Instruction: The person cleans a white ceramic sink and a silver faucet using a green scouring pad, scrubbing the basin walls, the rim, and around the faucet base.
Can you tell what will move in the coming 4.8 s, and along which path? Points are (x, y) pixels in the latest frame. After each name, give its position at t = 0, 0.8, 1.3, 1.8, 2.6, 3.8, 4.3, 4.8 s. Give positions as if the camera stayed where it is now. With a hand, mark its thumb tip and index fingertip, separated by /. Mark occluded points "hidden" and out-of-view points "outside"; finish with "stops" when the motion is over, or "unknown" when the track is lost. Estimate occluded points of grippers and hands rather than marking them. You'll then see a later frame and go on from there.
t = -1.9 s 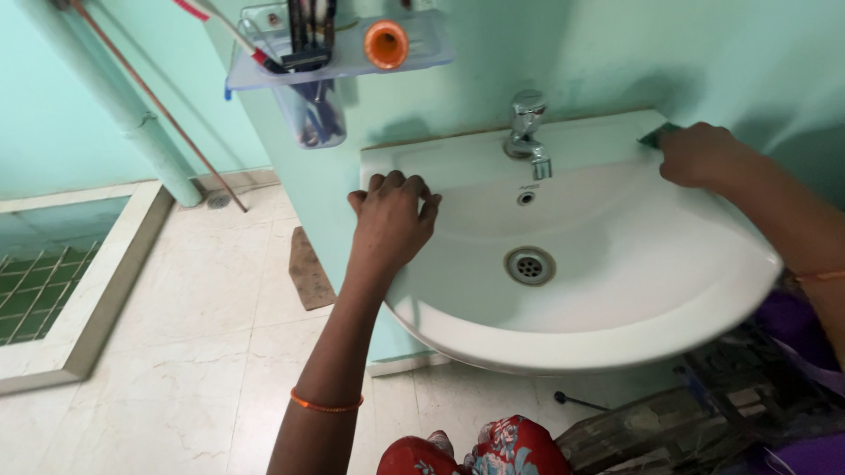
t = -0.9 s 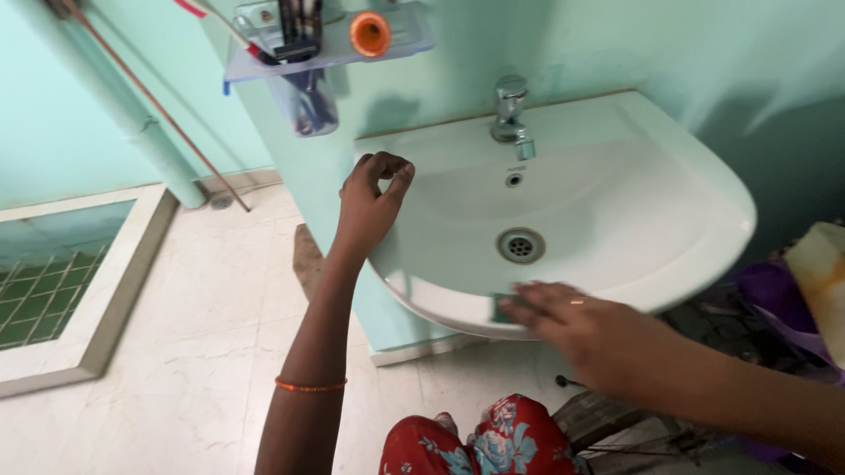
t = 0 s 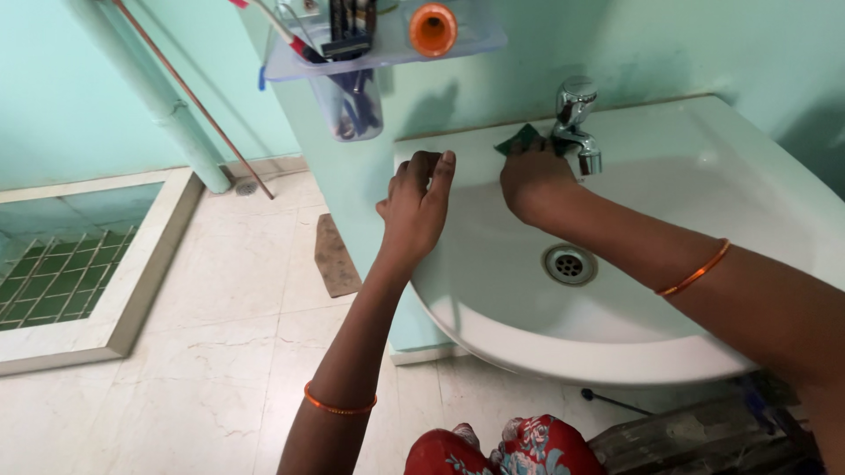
green scouring pad: (520, 140) (463, 286) (516, 226) (558, 177) (566, 226) (630, 215) (475, 258) (640, 225)
left hand: (447, 155)/(445, 164) (467, 172)/(443, 169) (472, 178)/(446, 175) (477, 182)/(451, 181) (479, 188)/(456, 189) (479, 199)/(453, 196) stops
right hand: (519, 186)/(523, 155) (495, 316)/(469, 306) (480, 274)/(453, 232) (566, 237)/(544, 194) (618, 242)/(609, 239) (656, 231)/(643, 216) (482, 273)/(472, 246) (667, 229)/(658, 226)

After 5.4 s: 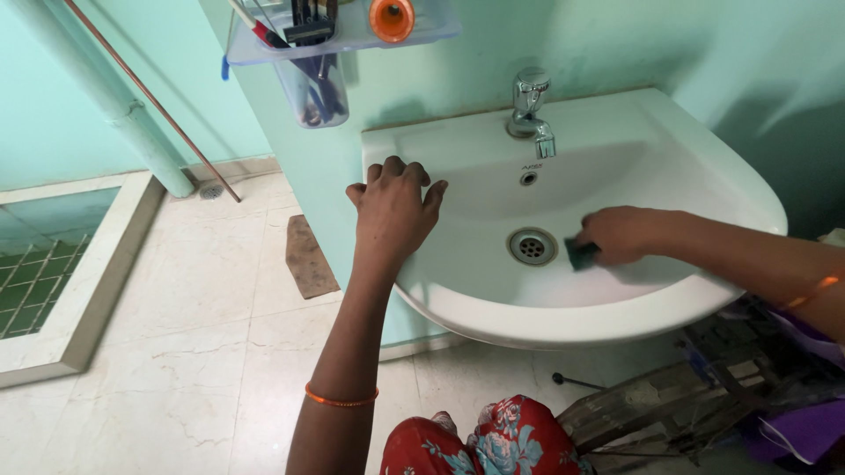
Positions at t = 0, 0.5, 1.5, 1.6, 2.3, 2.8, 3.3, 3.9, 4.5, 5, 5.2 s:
green scouring pad: (581, 252) (532, 296) (539, 296) (574, 297) (653, 168) (599, 287) (461, 263) (451, 277) (481, 228) (475, 121) (465, 152)
right hand: (601, 262)/(582, 247) (537, 310)/(536, 301) (545, 311)/(534, 308) (596, 305)/(588, 298) (665, 208)/(673, 202) (606, 295)/(608, 281) (472, 282)/(464, 259) (444, 299)/(445, 276) (510, 228)/(486, 224) (495, 125)/(480, 114) (492, 162)/(468, 146)

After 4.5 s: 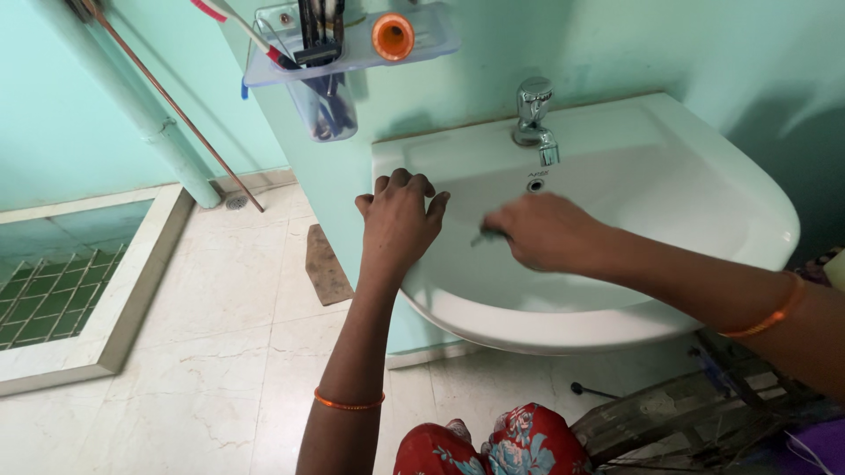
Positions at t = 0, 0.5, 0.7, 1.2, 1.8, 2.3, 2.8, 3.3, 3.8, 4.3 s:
green scouring pad: (487, 236) (480, 132) (472, 162) (468, 154) (462, 166) (466, 161) (488, 155) (465, 143) hidden hidden
left hand: (442, 196)/(426, 198) (443, 198)/(427, 200) (443, 196)/(429, 198) (445, 197)/(429, 199) (444, 197)/(429, 198) (445, 197)/(429, 198) (444, 196)/(427, 199) (444, 196)/(427, 198) (415, 166)/(399, 158) (408, 163)/(388, 155)
right hand: (516, 236)/(492, 232) (499, 136)/(485, 125) (498, 172)/(474, 157) (470, 175)/(474, 146) (465, 185)/(466, 162) (468, 181)/(465, 155) (496, 183)/(502, 179) (466, 164)/(465, 154) (406, 182)/(404, 173) (401, 192)/(404, 185)

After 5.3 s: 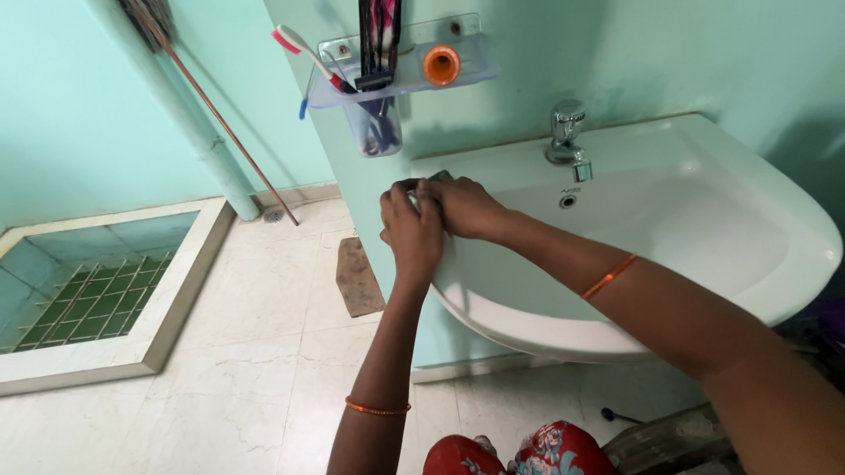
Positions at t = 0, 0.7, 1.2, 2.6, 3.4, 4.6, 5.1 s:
green scouring pad: (440, 178) (493, 326) (646, 322) (583, 151) (562, 172) (531, 162) (518, 160)
left hand: (422, 185)/(416, 186) (494, 250)/(483, 240) (526, 281)/(497, 286) (491, 236)/(470, 221) (499, 235)/(482, 211) (531, 217)/(514, 160) (527, 216)/(506, 155)
right hand: (430, 205)/(425, 199) (489, 336)/(478, 321) (661, 361)/(634, 336) (597, 171)/(573, 159) (580, 176)/(577, 168) (590, 159)/(582, 153) (586, 169)/(586, 170)

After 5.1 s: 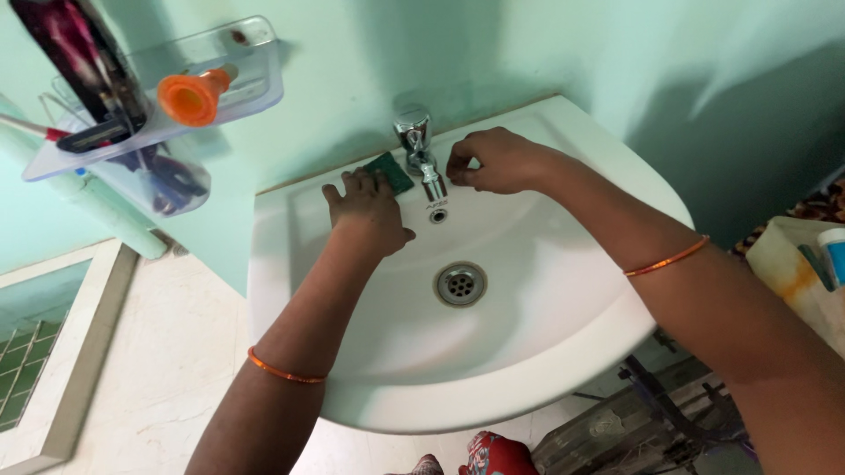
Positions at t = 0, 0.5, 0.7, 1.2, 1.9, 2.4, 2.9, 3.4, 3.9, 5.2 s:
green scouring pad: (388, 174) (381, 172) (398, 172) (374, 183) (376, 187) (384, 188) (392, 182) (406, 177) (364, 180) (351, 189)
left hand: (410, 237)/(375, 171) (410, 234)/(376, 170) (417, 233)/(391, 169) (398, 230)/(363, 201) (397, 225)/(366, 209) (405, 226)/(374, 199) (410, 231)/(380, 197) (416, 235)/(392, 188) (383, 221)/(361, 186) (375, 229)/(352, 206)
right hand: (456, 179)/(460, 178) (455, 188)/(458, 185) (457, 191)/(458, 186) (458, 198)/(457, 188) (459, 203)/(456, 190) stops

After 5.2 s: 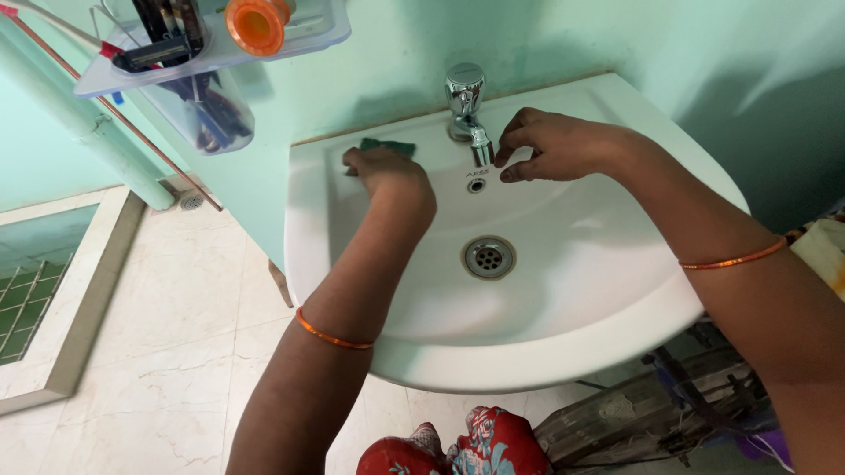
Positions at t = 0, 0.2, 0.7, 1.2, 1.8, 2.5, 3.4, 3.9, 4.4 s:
green scouring pad: (388, 150) (424, 147) (384, 151) (391, 148) (396, 150) (387, 155) (413, 148) (420, 150) (420, 154)
left hand: (409, 194)/(387, 169) (432, 186)/(418, 154) (400, 206)/(379, 179) (405, 191)/(387, 166) (411, 198)/(399, 173) (407, 203)/(387, 180) (422, 192)/(406, 150) (425, 183)/(409, 153) (428, 199)/(413, 171)

